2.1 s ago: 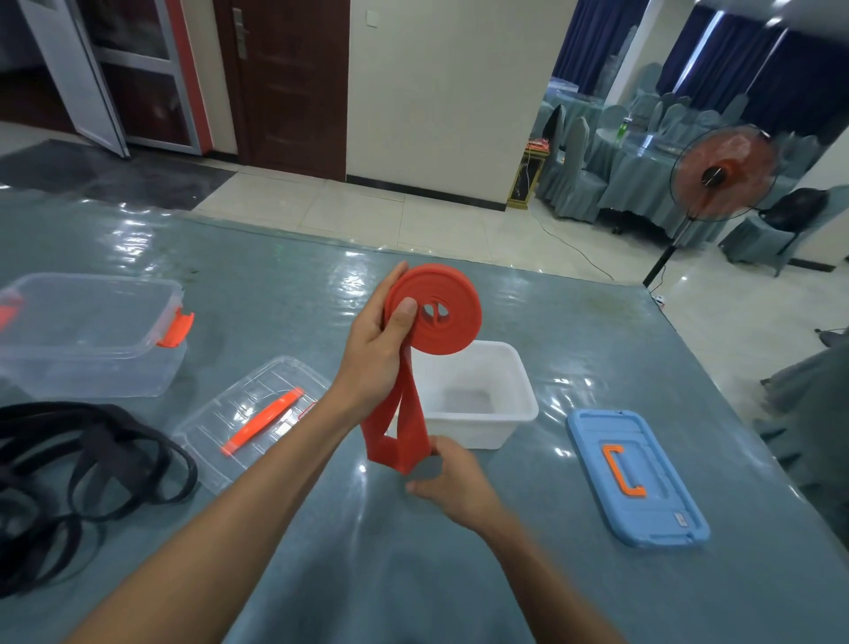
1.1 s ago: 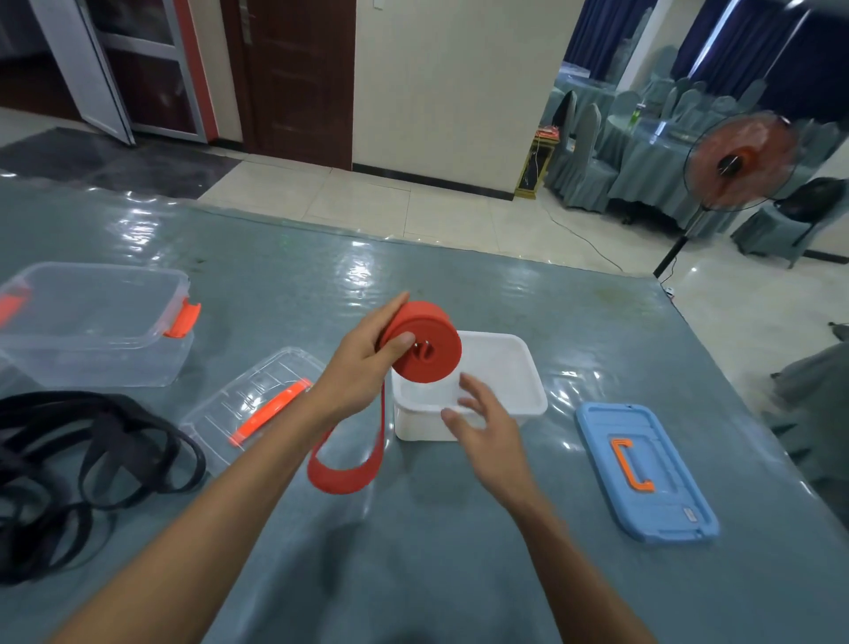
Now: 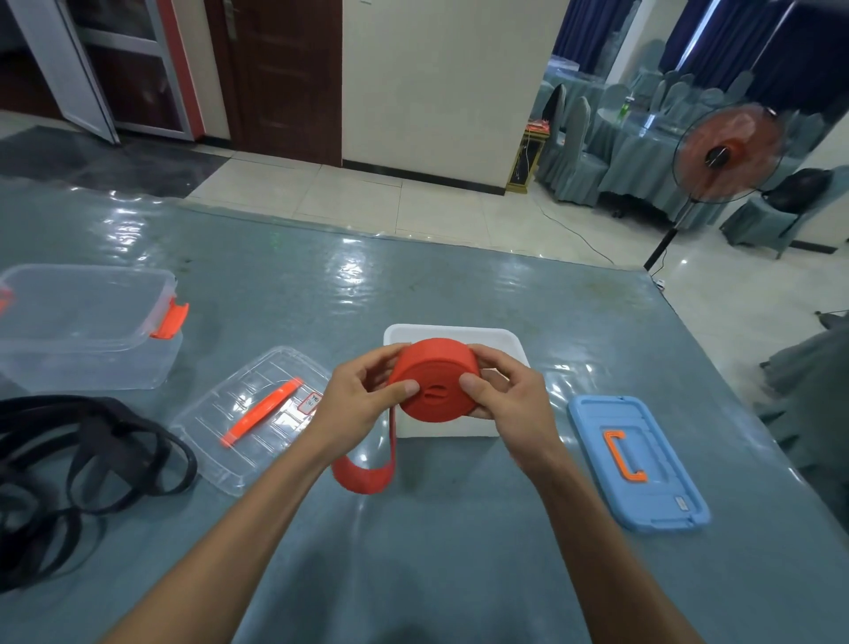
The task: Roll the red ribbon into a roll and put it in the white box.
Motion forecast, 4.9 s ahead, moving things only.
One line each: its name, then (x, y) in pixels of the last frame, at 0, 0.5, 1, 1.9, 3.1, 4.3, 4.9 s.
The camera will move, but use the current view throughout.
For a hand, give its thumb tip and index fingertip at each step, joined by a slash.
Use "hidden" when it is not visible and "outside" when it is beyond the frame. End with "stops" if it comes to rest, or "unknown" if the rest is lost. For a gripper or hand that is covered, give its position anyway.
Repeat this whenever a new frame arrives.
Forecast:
red ribbon: (432, 382) (429, 396) (432, 381) (413, 409) (449, 375) (441, 392) (434, 388)
left hand: (416, 385)/(413, 349) (420, 383)/(423, 355) (406, 370)/(409, 343) (393, 380)/(403, 359) (435, 376)/(429, 368) (429, 363)/(432, 356) (242, 527)/(238, 503)
right hand: (461, 376)/(466, 349) (435, 406)/(428, 352) (431, 378)/(449, 339) (407, 448)/(421, 358) (436, 389)/(461, 361) (457, 382)/(454, 366) (286, 494)/(275, 461)

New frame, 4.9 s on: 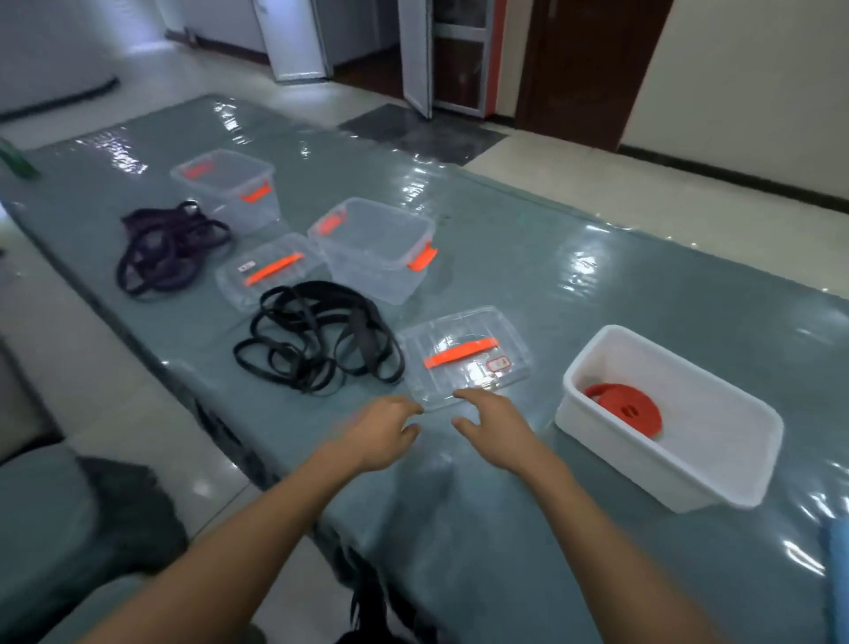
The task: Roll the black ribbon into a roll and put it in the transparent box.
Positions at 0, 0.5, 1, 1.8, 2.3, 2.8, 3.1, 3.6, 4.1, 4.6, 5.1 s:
black ribbon: (338, 329) (338, 329) (346, 328) (353, 301) (361, 305) (369, 287) (372, 267) (373, 266) (372, 263) (368, 271) (371, 265)
left hand: (417, 423)/(420, 406) (319, 388)/(331, 375) (320, 359)/(333, 348) (347, 224)/(358, 198) (348, 237)/(366, 237) (351, 234)/(361, 230) (343, 227)/(348, 225) (341, 239)/(345, 234) (330, 234)/(345, 227) (332, 247)/(340, 236) (326, 240)/(337, 221)
right hand: (454, 418)/(455, 389) (382, 379)/(401, 367) (399, 343)/(399, 337) (349, 199)/(344, 186) (361, 234)/(362, 219) (366, 229)/(363, 232) (347, 227)/(343, 232) (337, 234)/(342, 236) (334, 237)/(335, 221) (329, 249)/(326, 236) (323, 241)/(330, 224)

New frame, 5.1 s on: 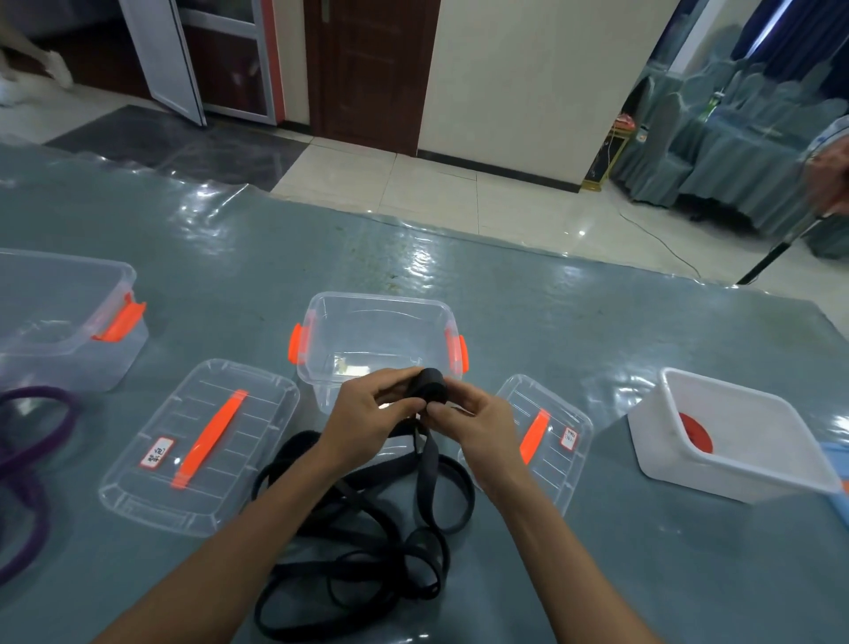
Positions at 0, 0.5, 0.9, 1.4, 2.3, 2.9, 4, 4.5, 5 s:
black ribbon: (426, 392) (429, 391) (417, 397) (415, 397) (416, 389) (419, 410) (478, 460) (452, 427) (406, 418)
left hand: (417, 402)/(419, 366) (423, 393)/(424, 360) (413, 396)/(420, 367) (409, 397)/(416, 367) (416, 398)/(417, 361) (410, 417)/(414, 390) (471, 467)/(479, 444) (446, 438)/(449, 406) (402, 428)/(398, 394)
right hand: (428, 409)/(427, 380) (446, 400)/(443, 377) (435, 405)/(427, 378) (431, 400)/(426, 369) (435, 403)/(427, 375) (434, 425)/(425, 395) (491, 469)/(486, 435) (465, 442)/(457, 411) (430, 422)/(426, 396)

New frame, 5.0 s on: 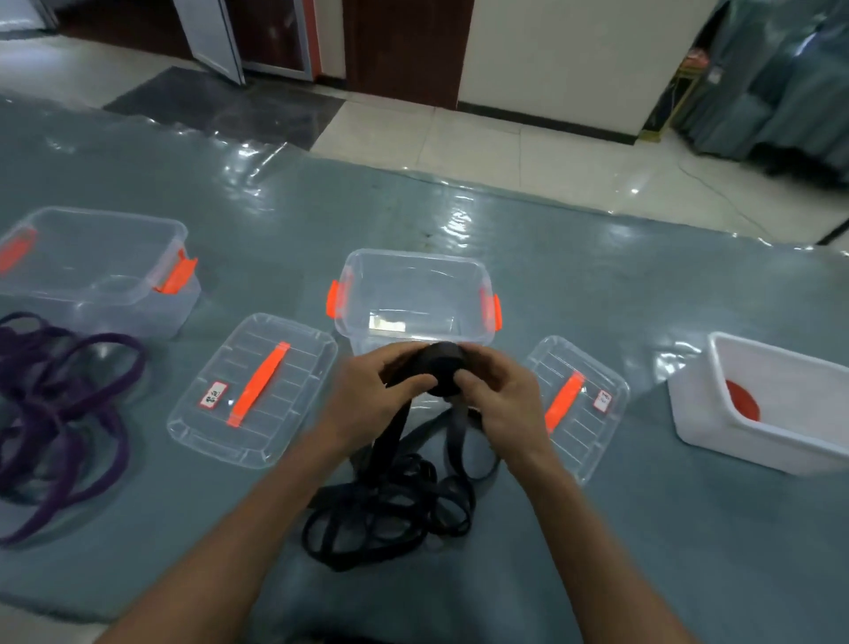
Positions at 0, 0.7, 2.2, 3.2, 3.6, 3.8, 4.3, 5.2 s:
black ribbon: (436, 369) (424, 373) (403, 360) (395, 368) (414, 339) (413, 287) (413, 235) (387, 353)
left hand: (432, 378)/(429, 346) (414, 381)/(419, 349) (392, 369)/(394, 332) (377, 369)/(388, 338) (406, 339)/(413, 306) (394, 283)/(400, 254) (380, 234)/(381, 194) (384, 352)/(399, 325)
right hand: (459, 374)/(456, 348) (438, 391)/(446, 358) (419, 371)/(415, 342) (415, 379)/(420, 346) (430, 348)/(438, 308) (436, 335)/(464, 293) (431, 329)/(426, 334) (399, 364)/(398, 328)

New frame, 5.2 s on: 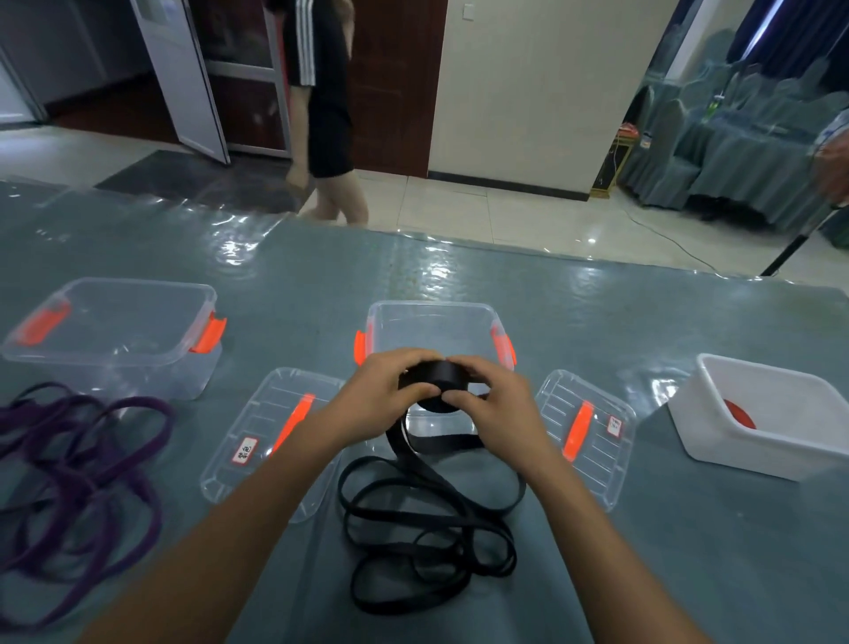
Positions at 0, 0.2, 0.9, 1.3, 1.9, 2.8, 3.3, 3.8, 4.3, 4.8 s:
black ribbon: (436, 385) (442, 378) (458, 378) (457, 392) (455, 390) (456, 377) (462, 374) (456, 340) (435, 300) (348, 288)
left hand: (433, 385)/(443, 360) (432, 384)/(436, 354) (451, 383)/(452, 350) (451, 392)/(458, 365) (453, 390)/(459, 359) (443, 384)/(437, 353) (446, 374)/(448, 343) (440, 343)/(443, 312) (418, 301)/(415, 270) (332, 291)/(332, 275)
right hand: (449, 394)/(445, 362) (458, 388)/(462, 359) (481, 391)/(483, 355) (480, 396)/(471, 362) (473, 393)/(463, 355) (475, 385)/(473, 356) (479, 380)/(478, 344) (473, 394)/(481, 367) (421, 453)/(424, 447) (430, 446)/(419, 439)

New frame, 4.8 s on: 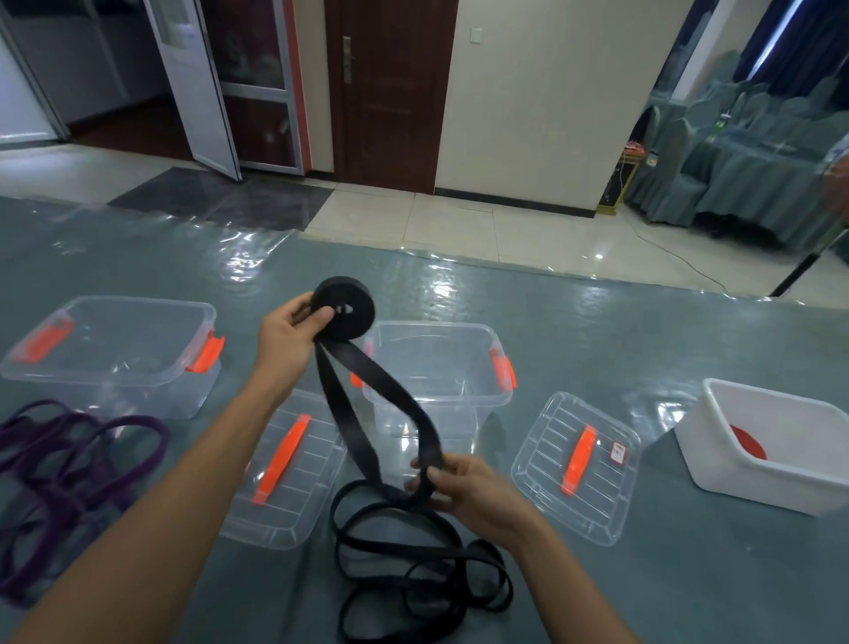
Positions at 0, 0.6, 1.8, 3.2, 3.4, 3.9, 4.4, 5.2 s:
black ribbon: (344, 311) (370, 326) (438, 418) (440, 421) (428, 434) (440, 410) (436, 424) (424, 432)
left hand: (328, 314)/(328, 297) (351, 328)/(356, 312) (422, 422)/(429, 389) (424, 421)/(429, 394) (416, 428)/(422, 407) (418, 412)/(423, 387) (429, 410)/(437, 388) (413, 416)/(420, 389)
right hand: (424, 475)/(413, 467) (475, 474)/(458, 443) (455, 434)/(458, 397) (447, 436)/(453, 384) (440, 453)/(435, 395) (442, 422)/(448, 373) (449, 420)/(427, 385) (434, 436)/(433, 396)

